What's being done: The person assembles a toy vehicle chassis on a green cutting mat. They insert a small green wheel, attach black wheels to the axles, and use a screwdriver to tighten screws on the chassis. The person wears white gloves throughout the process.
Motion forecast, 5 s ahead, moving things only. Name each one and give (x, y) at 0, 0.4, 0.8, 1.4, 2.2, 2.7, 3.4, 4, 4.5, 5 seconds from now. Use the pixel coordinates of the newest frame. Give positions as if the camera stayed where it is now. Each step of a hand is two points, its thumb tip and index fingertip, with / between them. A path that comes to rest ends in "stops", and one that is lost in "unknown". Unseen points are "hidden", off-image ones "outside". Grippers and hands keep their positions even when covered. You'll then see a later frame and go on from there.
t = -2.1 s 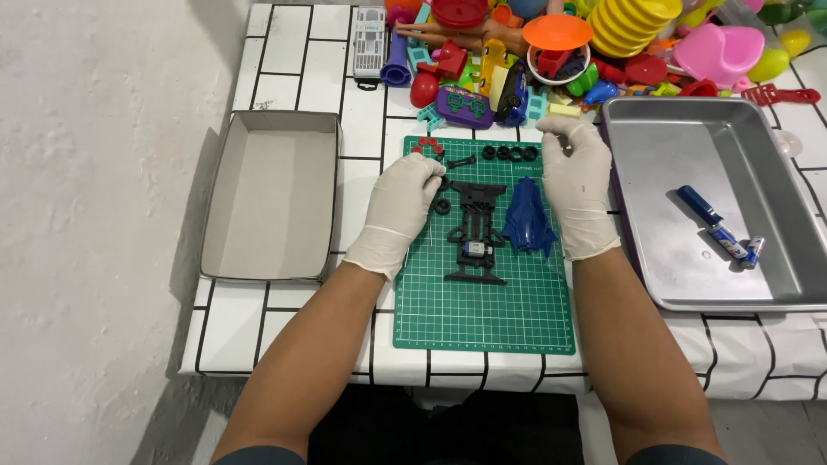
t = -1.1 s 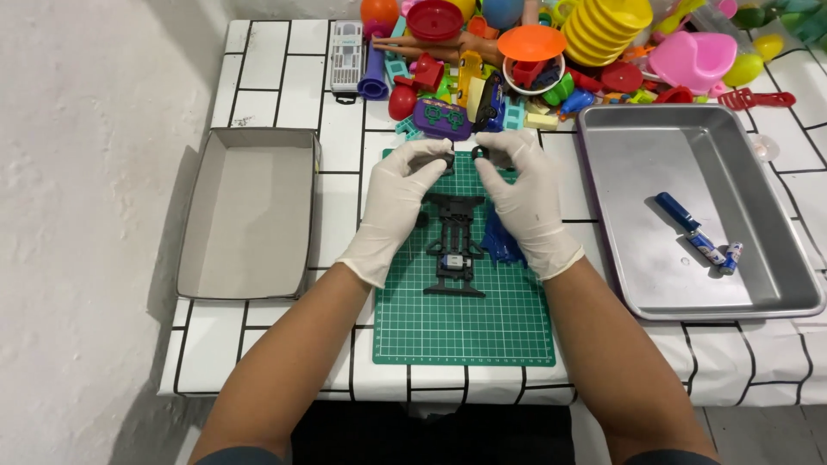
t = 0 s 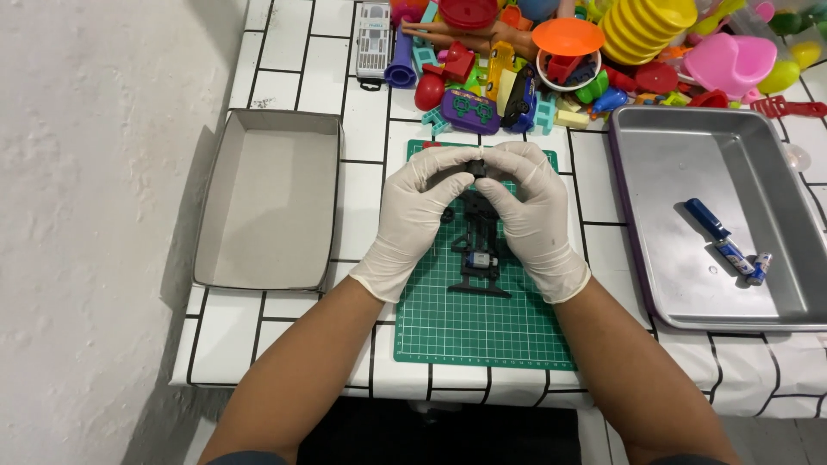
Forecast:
black toy wheel: (540, 161) (540, 161) (540, 161) (540, 161) (540, 161) (549, 164) (485, 168) (475, 172) stops
black toy wheel: (477, 168) (478, 168) (479, 171) (459, 166) hidden hidden hidden hidden hidden hidden
black wheel rim: (511, 159) (511, 159) (511, 159) (511, 159) (511, 159) (494, 161) (464, 166) hidden hidden hidden
left hand: (477, 173)/(475, 147) (480, 177)/(471, 129) (486, 179)/(477, 137) (465, 162)/(464, 135) (457, 175)/(462, 169) (510, 164)/(510, 157) (462, 162)/(467, 139) (474, 173)/(474, 148) (472, 171)/(477, 140) (478, 178)/(478, 159)
right hand: (476, 176)/(482, 151) (478, 179)/(481, 156) (481, 179)/(486, 162) (513, 148)/(496, 139) (559, 154)/(551, 142) (536, 166)/(541, 152) (479, 175)/(483, 151) (472, 179)/(479, 158) (478, 175)/(486, 154) (485, 174)/(489, 168)

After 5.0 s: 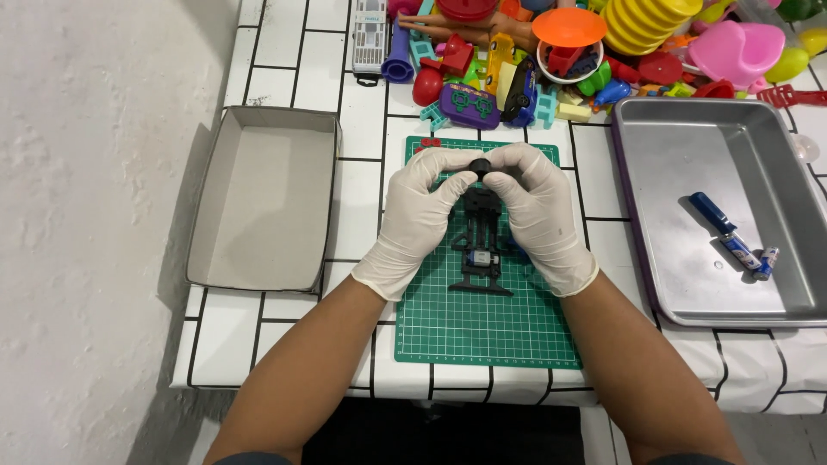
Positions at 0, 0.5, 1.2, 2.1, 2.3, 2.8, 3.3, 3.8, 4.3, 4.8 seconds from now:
black toy wheel: (479, 167) (469, 160) (510, 249) (532, 282) (532, 282) (532, 282) (532, 282) (532, 282) (532, 282) (545, 279)
thin metal axle: hidden hidden hidden (413, 245) hidden hidden hidden (494, 267) (565, 267) (579, 273)
left hand: (478, 174)/(477, 154) (470, 162)/(472, 149) (464, 171)/(476, 160) (432, 159)/(426, 170) (430, 171)/(430, 175) (414, 243)/(403, 251) (414, 243)/(404, 254) (497, 269)/(493, 275) (528, 290)/(521, 275) (544, 278)/(530, 276)
right hand: (485, 170)/(489, 163) (510, 143)/(501, 129) (522, 262)/(508, 244) (540, 219)/(542, 215) (513, 184)/(503, 178) (514, 190)/(508, 183) (525, 188)/(515, 183) (498, 267)/(492, 263) (574, 265)/(566, 262) (583, 278)/(582, 247)

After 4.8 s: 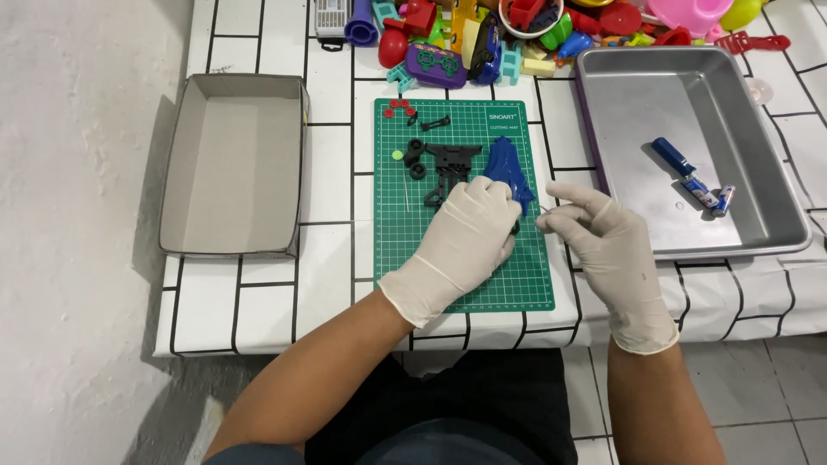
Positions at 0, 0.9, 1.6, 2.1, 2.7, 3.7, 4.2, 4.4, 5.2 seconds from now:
black toy car chassis: (451, 169) (451, 169) (451, 169) (451, 169) (451, 169) (451, 219) (428, 254) (432, 253) (449, 224)
black toy wheel: (514, 226) (427, 136) (435, 142) (440, 146) (491, 124) (511, 120) (491, 269) (495, 294) (496, 284)
thin metal axle: (543, 212) (444, 146) (444, 149) (450, 150) hidden hidden (479, 249) (479, 269) (480, 260)
left hand: (513, 225)/(500, 224) (421, 135)/(429, 125) (432, 146)/(433, 138) (441, 153)/(432, 136) (444, 160)/(450, 128) (431, 200)/(425, 154) (407, 262)/(372, 228) (424, 276)/(388, 208) (435, 242)/(436, 214)
right hand: (547, 218)/(546, 189) (457, 150)/(445, 141) (465, 153)/(454, 152) (457, 150)/(446, 142) (490, 120)/(496, 97) (505, 116)/(511, 100) (488, 273)/(482, 254) (491, 303)/(488, 286) (494, 288)/(487, 277)

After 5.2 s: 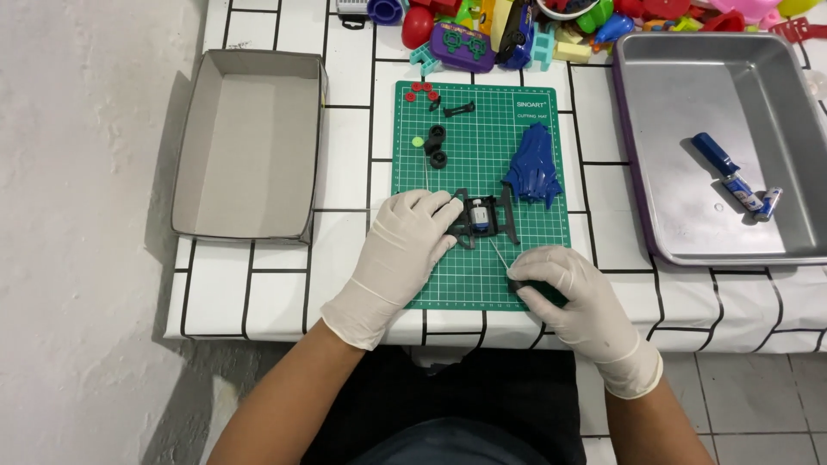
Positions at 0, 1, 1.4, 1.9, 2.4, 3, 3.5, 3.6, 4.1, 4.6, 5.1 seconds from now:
black toy wheel: (517, 283) (512, 276) (508, 269) (498, 258) (496, 254) stops
thin metal axle: (501, 257) (498, 246) (494, 239) (493, 230) (490, 225) stops
small green gear wheel: (417, 142) (417, 142) (417, 142) (417, 142) (417, 142) (419, 144) (449, 164) (456, 169) (491, 193) (485, 195) hidden
left hand: (454, 235)/(457, 206) (457, 235)/(459, 208) (455, 230)/(455, 203) (458, 237)/(460, 208) (460, 235)/(460, 210) (418, 153)/(420, 140) (456, 140)/(464, 148) (483, 176)/(484, 187) (484, 193)/(485, 203) (475, 193)/(478, 208) (471, 193)/(475, 210)
right hand: (515, 288)/(508, 276) (513, 278)/(508, 267) (509, 271)/(506, 258) (501, 260)/(495, 249) (498, 257)/(496, 247) (502, 257)/(500, 252) (501, 254)/(502, 248) (505, 255)/(503, 239) stops

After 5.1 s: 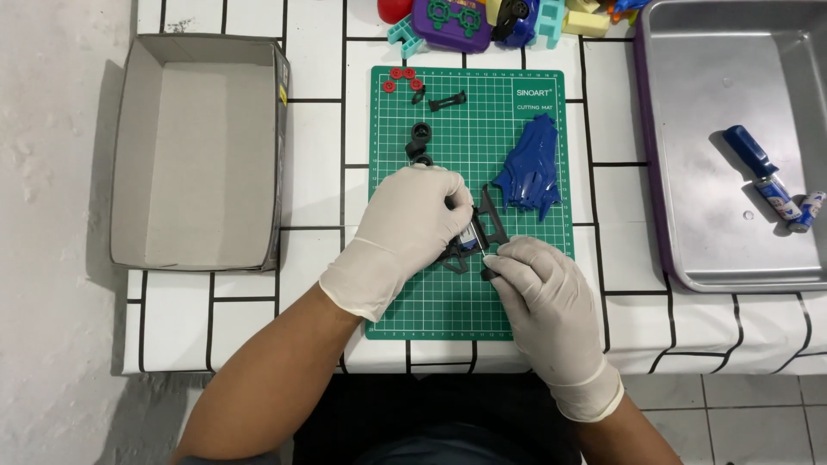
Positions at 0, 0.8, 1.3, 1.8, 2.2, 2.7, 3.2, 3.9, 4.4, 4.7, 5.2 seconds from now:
black toy car chassis: (463, 245) (454, 254) (450, 243) (427, 182) (428, 175) (431, 162) (438, 167) (459, 175) (460, 178) (459, 179) (454, 185)
black toy wheel: (490, 273) (497, 270) (517, 250) (491, 175) (504, 151) (506, 127) (511, 131) (525, 128) (521, 128) (521, 128) (516, 132)
thin metal axle: (478, 240) (483, 241) (492, 218) (453, 154) (459, 138) (459, 124) (464, 127) (478, 132) (476, 133) (474, 134) (473, 139)
small green gear wheel: hidden hidden hidden (426, 128) (424, 124) (416, 119) (428, 127) (443, 137) hidden hidden hidden
left hand: (458, 205)/(462, 226) (466, 209)/(459, 229) (471, 195)/(472, 194) (429, 133)/(424, 120) (423, 130)/(421, 116) (412, 121)/(407, 95) (422, 123)/(417, 93) (442, 144)/(434, 110) (440, 144)/(438, 112) (441, 145)/(438, 116) (443, 145)/(440, 118)
right hand: (497, 272)/(490, 259) (503, 271)/(499, 255) (519, 252)/(512, 234) (496, 172)/(483, 143) (490, 162)/(493, 125) (494, 135)/(498, 103) (495, 146)/(508, 103) (512, 144)/(519, 105) (511, 141)/(517, 99) (509, 141)/(515, 102) (501, 144)/(510, 108)

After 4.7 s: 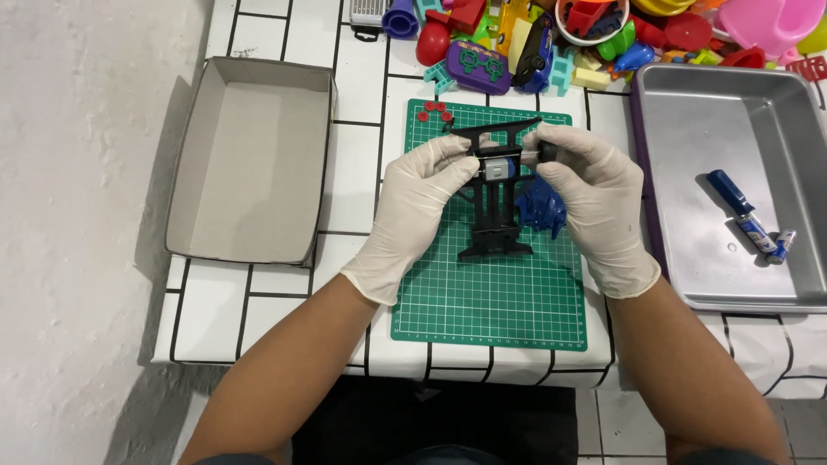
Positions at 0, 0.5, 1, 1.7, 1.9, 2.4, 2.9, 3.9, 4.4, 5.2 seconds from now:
black toy car chassis: (495, 190) (490, 195) (486, 205) (486, 200) (491, 201) (484, 212) (482, 213) (484, 208) (489, 207) (492, 202)
black toy wheel: (547, 152) (542, 156) (537, 165) (539, 164) (547, 167) (538, 180) (535, 181) (532, 172) (538, 168) (546, 170)
thin metal axle: (507, 155) (504, 160) (499, 167) (502, 165) (507, 166) (499, 178) (498, 181) (497, 171) (504, 171) (508, 169)
left hand: (477, 163)/(474, 140) (478, 164)/(476, 142) (468, 168)/(471, 146) (474, 168)/(477, 146) (481, 169)/(482, 145) (469, 177)/(473, 158) (472, 182)/(473, 162) (471, 171)/(472, 147) (469, 170)/(471, 138) (477, 173)/(476, 147)
right hand: (536, 162)/(542, 131) (529, 165)/(537, 136) (521, 177)/(528, 147) (535, 168)/(539, 138) (537, 177)/(536, 146) (525, 187)/(519, 172) (525, 186)/(515, 174) (525, 173)/(510, 166) (530, 174)/(520, 158) (532, 178)/(534, 151)

